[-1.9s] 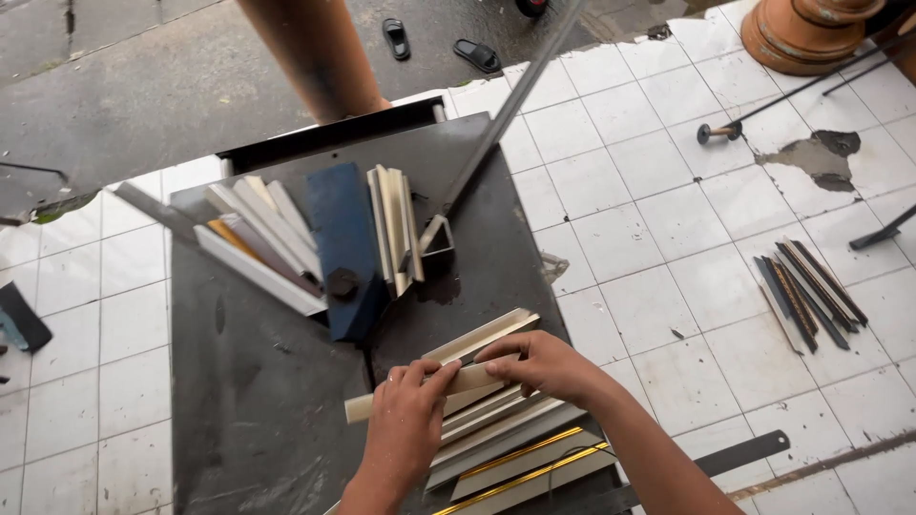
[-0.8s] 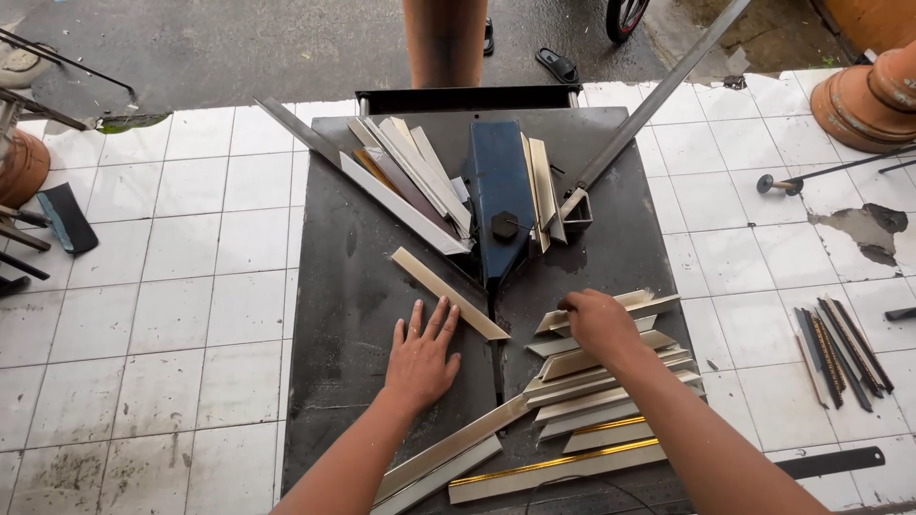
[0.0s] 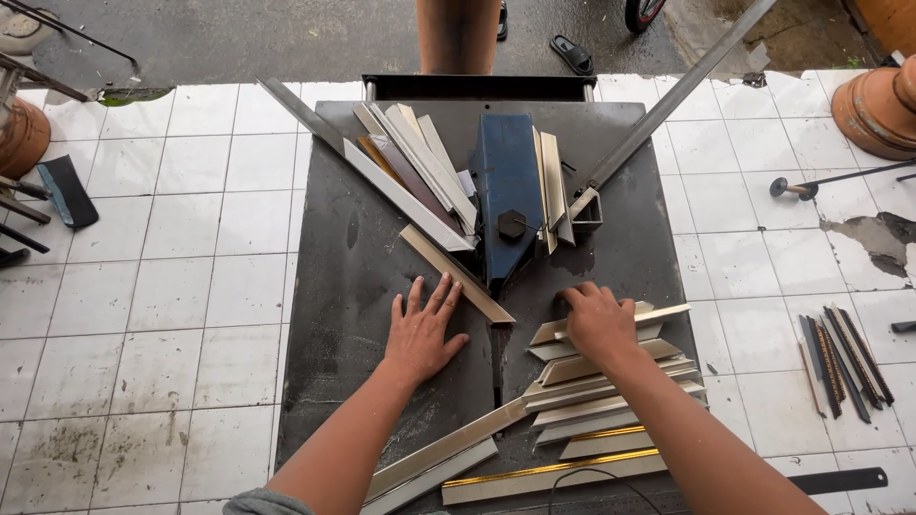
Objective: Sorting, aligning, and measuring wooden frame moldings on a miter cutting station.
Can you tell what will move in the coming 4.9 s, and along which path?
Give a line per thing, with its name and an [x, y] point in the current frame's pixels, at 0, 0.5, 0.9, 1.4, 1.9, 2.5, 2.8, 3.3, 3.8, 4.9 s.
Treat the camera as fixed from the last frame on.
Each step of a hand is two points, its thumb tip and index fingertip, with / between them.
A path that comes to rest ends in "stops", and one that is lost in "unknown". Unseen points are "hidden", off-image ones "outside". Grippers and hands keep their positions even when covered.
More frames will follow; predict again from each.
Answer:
short beige molding strip: [455, 275] [456, 276] [459, 279] [458, 279] [455, 264] [448, 264] [447, 286] [440, 323] [524, 304] [525, 282]
small triangular molding offcut: hidden hidden hidden hidden hidden [500, 317] [501, 332] [474, 399] stops
left hand: [463, 337]/[459, 283] [464, 340]/[461, 287] [463, 342]/[460, 288] [463, 343]/[458, 288] [443, 320]/[456, 270] [442, 329]/[455, 277] [441, 328]/[455, 289] [449, 334]/[453, 315] [446, 339]/[439, 313] [430, 348]/[426, 311]
right hand: [577, 311]/[564, 295] [585, 311]/[565, 289] [585, 313]/[564, 290] [585, 314]/[564, 291] [579, 298]/[558, 274] [567, 305]/[556, 282] [500, 337]/[521, 315] [518, 360]/[521, 331] [584, 290]/[596, 253] [553, 305]/[545, 269]

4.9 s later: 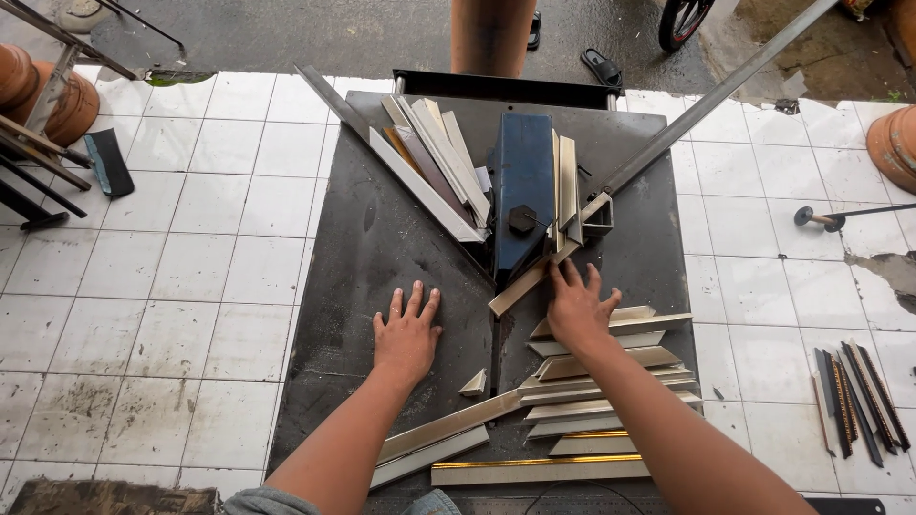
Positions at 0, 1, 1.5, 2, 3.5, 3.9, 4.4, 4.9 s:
short beige molding strip: [534, 276] [530, 275] [534, 273] [541, 282] [364, 424] [355, 416] [420, 389] [426, 356]
small triangular molding offcut: [474, 383] [474, 383] [474, 383] [474, 383] [474, 383] [474, 383] [441, 369] [408, 354]
long gray molding strip: [429, 456] [429, 456] [429, 456] [429, 456] [362, 430] stops
right hand: [559, 301]/[554, 265] [551, 279]/[563, 251] [554, 296]/[550, 270] [562, 290]/[554, 269] [434, 412]/[421, 385] [426, 394]/[421, 382] [493, 395]/[494, 374] [488, 377]/[488, 357]

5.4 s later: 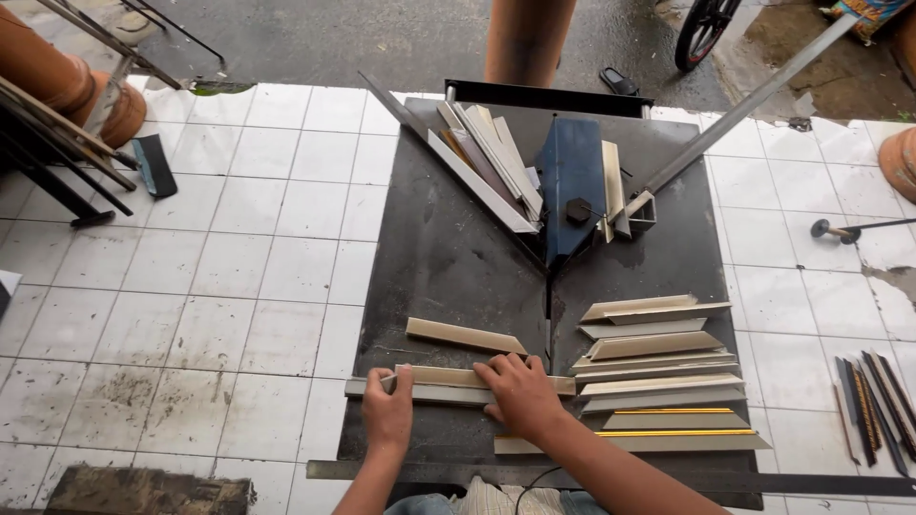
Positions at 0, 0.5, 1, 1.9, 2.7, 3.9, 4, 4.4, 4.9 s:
short beige molding strip: [464, 336] [464, 336] [464, 336] [464, 336] [464, 336] [460, 322] [466, 333] [495, 346] [580, 281]
small triangular molding offcut: [388, 379] [394, 372] hidden hidden hidden [434, 337] [443, 351] [456, 346] [473, 339]
long beige molding strip: [465, 379] [463, 319] [514, 316] [495, 269] [489, 189] [489, 167] stops
long gray molding strip: [434, 393] [421, 301] [472, 321] [466, 233] [500, 185] hidden hidden hidden hidden
left hand: [405, 367]/[399, 387] [409, 347]/[426, 350] [491, 323]/[507, 304] [517, 258]/[507, 266] [459, 277]/[469, 294] [435, 339]/[436, 321] [446, 350]/[444, 337] [449, 344]/[459, 365] [490, 327]/[471, 350]
right hand: [489, 410]/[477, 368] [469, 368]/[469, 352] [507, 369]/[495, 344] [555, 293]/[543, 285] [503, 233]/[521, 229] [501, 361]/[492, 337] [504, 369]/[497, 349] [517, 376]/[515, 356] [601, 296]/[594, 282]

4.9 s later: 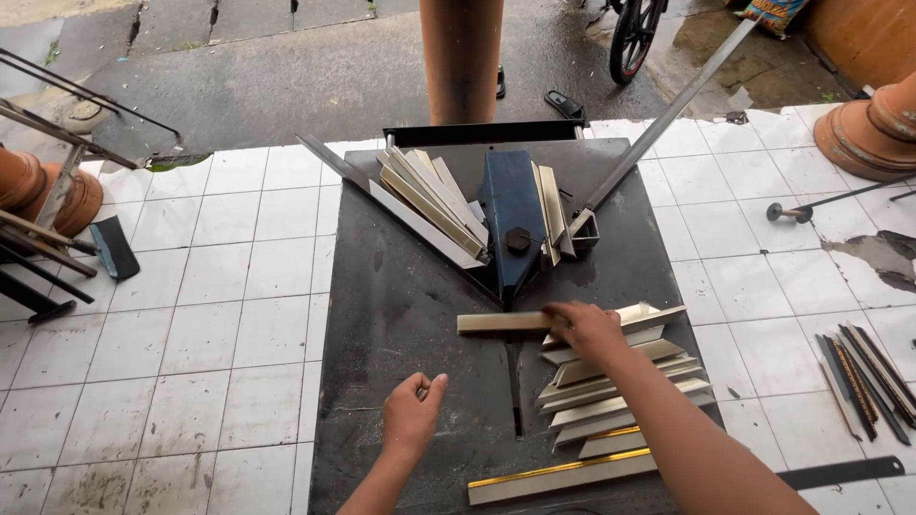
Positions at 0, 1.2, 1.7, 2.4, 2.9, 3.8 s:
short beige molding strip: [510, 322] [507, 266] [545, 297] [807, 341] [850, 268] hidden
left hand: [441, 376]/[424, 404] [464, 291]/[462, 281] [470, 335]/[465, 321] [736, 377]/[705, 349] [811, 314]/[765, 298] [603, 300]/[620, 336]
right hand: [551, 324]/[544, 311] [539, 284]/[545, 280] [562, 315]/[562, 307] [725, 360]/[712, 352] [755, 306]/[744, 298] [721, 237]/[713, 233]

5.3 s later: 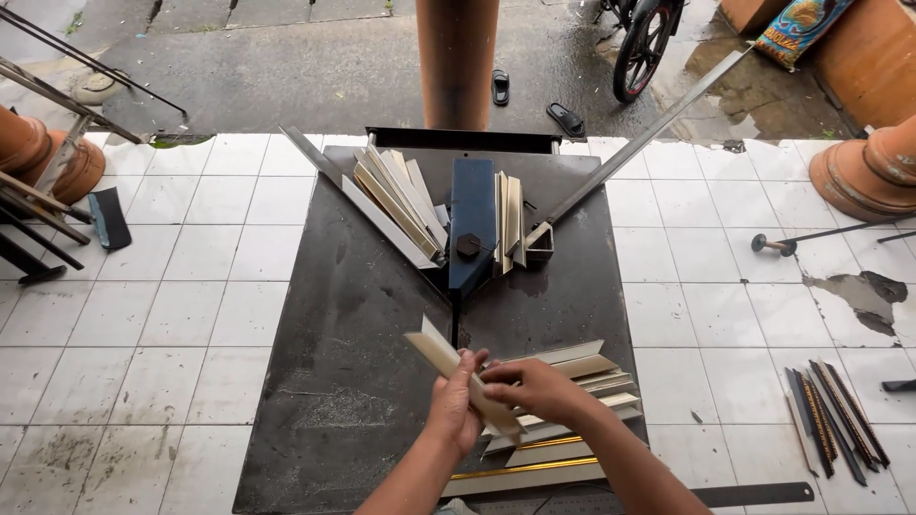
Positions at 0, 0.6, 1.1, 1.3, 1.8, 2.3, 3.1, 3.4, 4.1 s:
pair of cream mitered moldings: [461, 378] [425, 402] [427, 400] [432, 401] [441, 409] [452, 403] [437, 415] [424, 412] [422, 387]
short gray mitered molding: [558, 358] [523, 364] [436, 390] [425, 372] [455, 385] [466, 385] [447, 404] [429, 406] [426, 367]
tan mitered molding: [572, 369] [535, 372] [536, 355] [531, 345] [505, 323] [506, 350] [455, 397] [435, 400] [435, 372]
cream mitered molding: hidden hidden [533, 401] [533, 401] [533, 401] [533, 401] [545, 363] [531, 361] [404, 357]
left hand: [468, 350]/[471, 355] [423, 372]/[427, 378] [419, 374]/[425, 374] [432, 375]/[432, 363] [446, 385]/[442, 358] [454, 373]/[453, 353] [438, 378]/[428, 368] [421, 383]/[412, 373] [433, 350]/[434, 348]
right hand: [486, 391]/[476, 384] [550, 379]/[539, 353] [554, 359]/[534, 343] [551, 358]/[536, 335] [523, 359]/[520, 342] [498, 359]/[495, 347] [542, 353]/[537, 337] [559, 364]/[549, 344] [443, 385]/[448, 359]

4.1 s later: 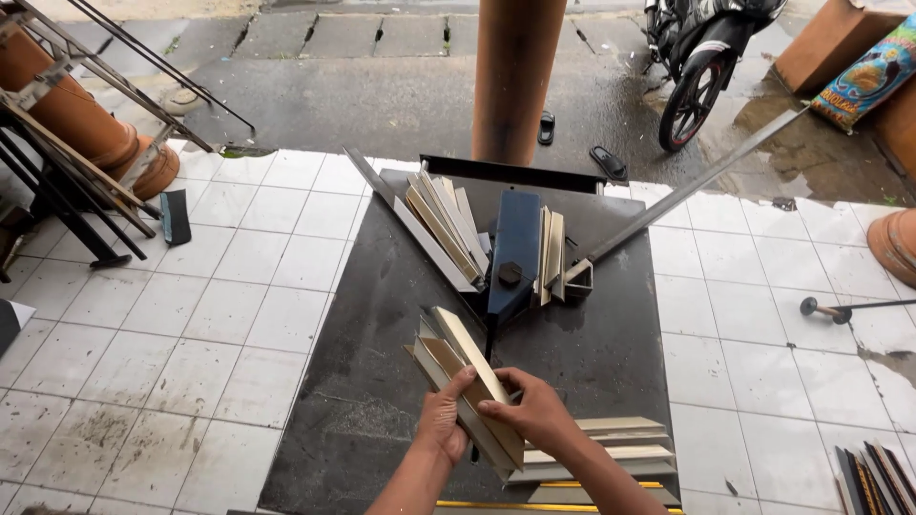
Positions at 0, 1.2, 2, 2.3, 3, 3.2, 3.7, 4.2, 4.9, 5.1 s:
pair of cream mitered moldings: [458, 403] [465, 426] [456, 434] [453, 437] [530, 412] [520, 402] [516, 375] [488, 376] [504, 372] [476, 404]
short gray mitered molding: [461, 386] [471, 419] [459, 432] [456, 435] hidden hidden hidden hidden hidden hidden
tan mitered molding: [469, 392] [478, 410] [463, 426] [462, 428] hidden hidden hidden hidden hidden hidden
cream mitered molding: [474, 358] [566, 359] [494, 417] [493, 423] hidden hidden hidden hidden hidden hidden
bunch of long cream moldings: [608, 432] [608, 432] [585, 407] [587, 391] [597, 391] [585, 371] [572, 302] [527, 286] [544, 296] [496, 345]
gray and white mitered molding: [597, 463] [597, 463] [597, 463] [597, 463] [563, 401] [553, 392] [535, 351] [503, 351] hidden hidden
stack of short cream moldings: [551, 255] [551, 255] [551, 255] [551, 255] [551, 255] [551, 255] [551, 255] [552, 255] [545, 331] [508, 372]
left hand: [473, 368]/[473, 367] [474, 384]/[465, 377] [460, 403]/[447, 397] [458, 403]/[447, 401] [542, 378]/[542, 373] [534, 371]/[536, 371] [509, 336]/[517, 335] [479, 347]/[485, 343] [519, 333]/[521, 327] [478, 365]/[472, 350]
right hand: [481, 404]/[485, 380] [586, 400]/[577, 380] [595, 424]/[583, 397] [597, 460]/[571, 383] [535, 420]/[549, 369] [530, 420]/[543, 365] [571, 246]/[590, 234] [546, 241]/[559, 248] [527, 344]/[521, 313] [483, 405]/[483, 353]

